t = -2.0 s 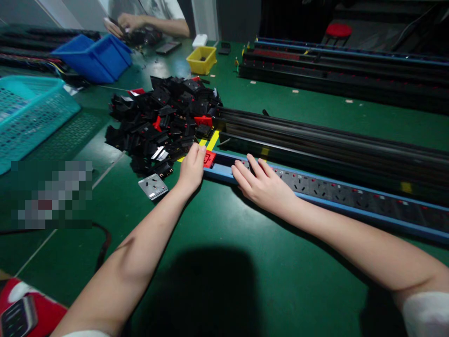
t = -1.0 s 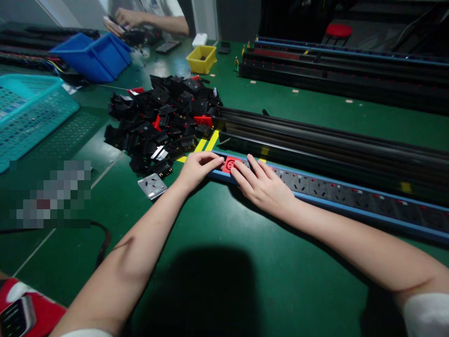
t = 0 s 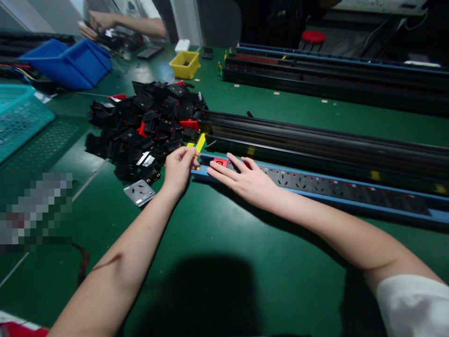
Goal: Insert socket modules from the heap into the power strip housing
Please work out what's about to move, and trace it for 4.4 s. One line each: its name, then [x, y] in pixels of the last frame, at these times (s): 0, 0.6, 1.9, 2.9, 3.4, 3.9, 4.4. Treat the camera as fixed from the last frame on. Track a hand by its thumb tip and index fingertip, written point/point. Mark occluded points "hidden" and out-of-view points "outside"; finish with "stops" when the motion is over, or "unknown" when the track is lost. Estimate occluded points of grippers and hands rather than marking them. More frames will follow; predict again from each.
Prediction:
red socket module: [220, 164] [225, 164] [233, 168] stops
black socket module: hidden hidden [175, 150] [179, 155] [189, 160] stops
left hand: [196, 149]/[199, 157] [196, 149]/[198, 157] [180, 154]/[172, 142] [187, 151]/[175, 145] [184, 152]/[176, 146] [181, 153]/[177, 146] [188, 152]/[186, 149]
right hand: [233, 181]/[210, 172] [230, 181]/[214, 170] [231, 185]/[220, 171] stops

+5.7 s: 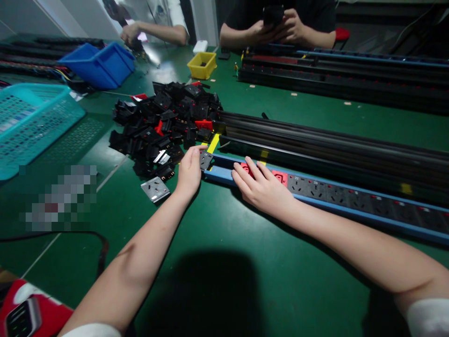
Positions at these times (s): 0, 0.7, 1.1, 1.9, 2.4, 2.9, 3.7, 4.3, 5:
red socket module: [247, 169] [247, 169] [247, 169] [247, 169] [247, 169] [247, 169] [247, 169] [261, 172] [273, 177]
black socket module: [206, 160] [209, 162] [210, 163] [216, 164] [215, 164] [230, 169] [233, 168] [246, 169] [256, 172]
red socket module: [280, 179] [280, 179] [280, 179] [280, 179] [280, 179] [280, 179] [280, 179] [292, 184] [308, 188]
black socket module: hidden hidden hidden hidden hidden hidden hidden [276, 178] [290, 183]
left hand: [197, 148]/[207, 149] [200, 150]/[211, 150] [205, 152]/[213, 151] [216, 160]/[211, 157] [219, 161]/[209, 158] [229, 170]/[226, 161] [227, 167]/[227, 164] [224, 165]/[223, 159] [209, 154]/[208, 153]
right hand: [243, 188]/[233, 173] [242, 188]/[235, 169] [243, 186]/[242, 163] [244, 186]/[241, 164] [244, 186]/[242, 161] [244, 187]/[242, 161] [244, 186]/[242, 162] [243, 188]/[234, 166] [243, 188]/[237, 174]

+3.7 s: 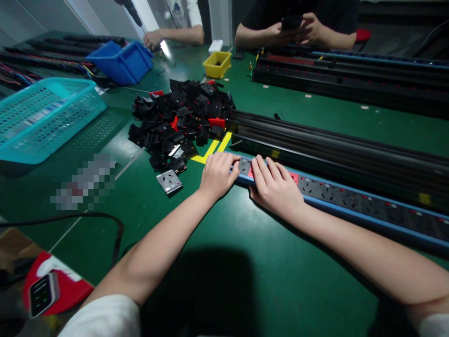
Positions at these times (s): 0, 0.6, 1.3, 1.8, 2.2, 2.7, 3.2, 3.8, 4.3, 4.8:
red socket module: [255, 171] [273, 172] [284, 177] stops
black socket module: [244, 167] [257, 168] [267, 172] hidden hidden hidden hidden hidden hidden hidden
black socket module: hidden hidden hidden hidden hidden [204, 138] [208, 141] [216, 140] [219, 141] [214, 147]
red socket module: [292, 180] [303, 185] [319, 191] stops
black socket module: hidden [286, 178] [301, 184] stops
left hand: [238, 164]/[238, 162] [236, 163]/[235, 157] [221, 151]/[220, 150] [216, 151]/[212, 146] [207, 149]/[199, 139] [207, 140]/[198, 133] [208, 145]/[203, 143] [214, 148]/[212, 135] [221, 150]/[216, 135] [221, 154]/[212, 140]
right hand: [254, 185]/[253, 161] [253, 186]/[246, 164] [253, 186]/[247, 173] stops

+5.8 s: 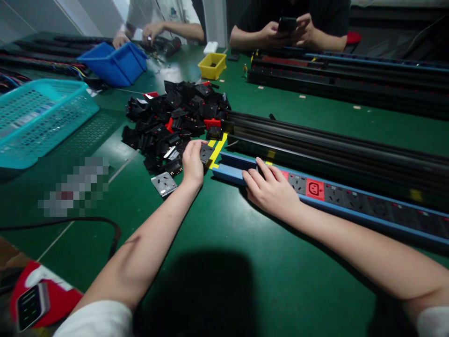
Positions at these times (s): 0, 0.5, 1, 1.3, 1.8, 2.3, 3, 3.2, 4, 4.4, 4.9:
black socket module: [206, 153] [210, 155] [214, 158] [214, 158] [214, 157] [214, 158] [218, 161] [218, 160] [226, 163] [225, 163] [232, 165]
left hand: [201, 141]/[207, 145] [204, 144]/[210, 143] [206, 147]/[214, 149] [207, 147]/[215, 149] [206, 145]/[215, 149] [205, 144]/[217, 149] [215, 150]/[220, 150] [218, 154]/[219, 150] [222, 155]/[224, 151] [221, 157]/[218, 159] [230, 159]/[222, 166]
right hand: [249, 187]/[244, 174] [249, 188]/[244, 173] [249, 187]/[244, 173] [250, 187]/[244, 173] [249, 188]/[243, 174] [249, 187]/[244, 173] [250, 185]/[251, 161] [250, 185]/[250, 160] [251, 185]/[251, 160] [252, 185]/[261, 154] [252, 185]/[262, 156]

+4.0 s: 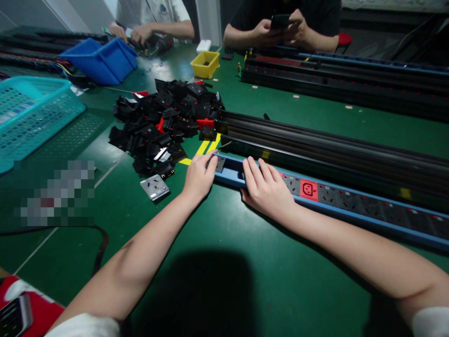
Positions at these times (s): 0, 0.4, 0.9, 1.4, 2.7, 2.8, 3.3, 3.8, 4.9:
red socket module: [277, 178] hidden hidden hidden hidden hidden hidden [286, 181] [290, 184]
black socket module: [219, 164] [218, 164] [225, 166] [243, 171] [240, 170] [240, 169] [240, 170] [251, 174] hidden
red socket module: [309, 189] [309, 189] [309, 189] [309, 189] [309, 189] [309, 189] [308, 189] [319, 193] [327, 195]
black socket module: [292, 183] [292, 183] [292, 183] [292, 183] [292, 183] [292, 183] [292, 183] [302, 187] [308, 189]
left hand: [215, 156]/[218, 152] [214, 158]/[211, 160] [223, 160]/[215, 168] [234, 174]/[231, 169] [228, 169]/[227, 154] [211, 153]/[215, 149] [210, 151]/[209, 148] [211, 153]/[210, 150] [203, 154]/[202, 147]
right hand: [245, 186]/[244, 161] [246, 187]/[254, 155] [246, 187]/[256, 157] [246, 187]/[256, 155] [246, 187]/[247, 157] [246, 188]/[236, 162] [246, 187]/[230, 171] [246, 188]/[238, 173] [246, 188]/[242, 175]

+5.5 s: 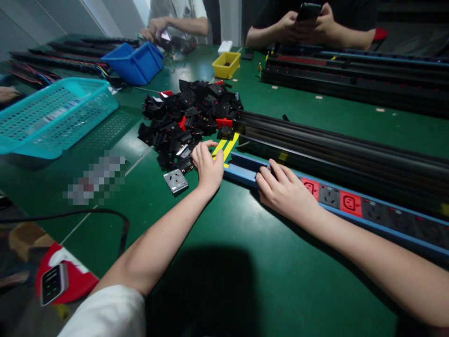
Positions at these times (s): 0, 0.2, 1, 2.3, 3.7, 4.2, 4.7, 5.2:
black socket module: hidden [208, 152] [219, 153] [219, 152] [220, 157] stops
left hand: [219, 153]/[216, 148] [219, 153]/[219, 147] [227, 158]/[219, 145] [223, 146]/[224, 146] [214, 147]/[220, 149] [216, 147]/[222, 150] [213, 142]/[224, 149] [213, 143]/[222, 149]
right hand: [262, 189]/[257, 176] [262, 188]/[258, 176] [262, 189]/[258, 176] [262, 188]/[258, 176] [256, 187]/[268, 160] stops

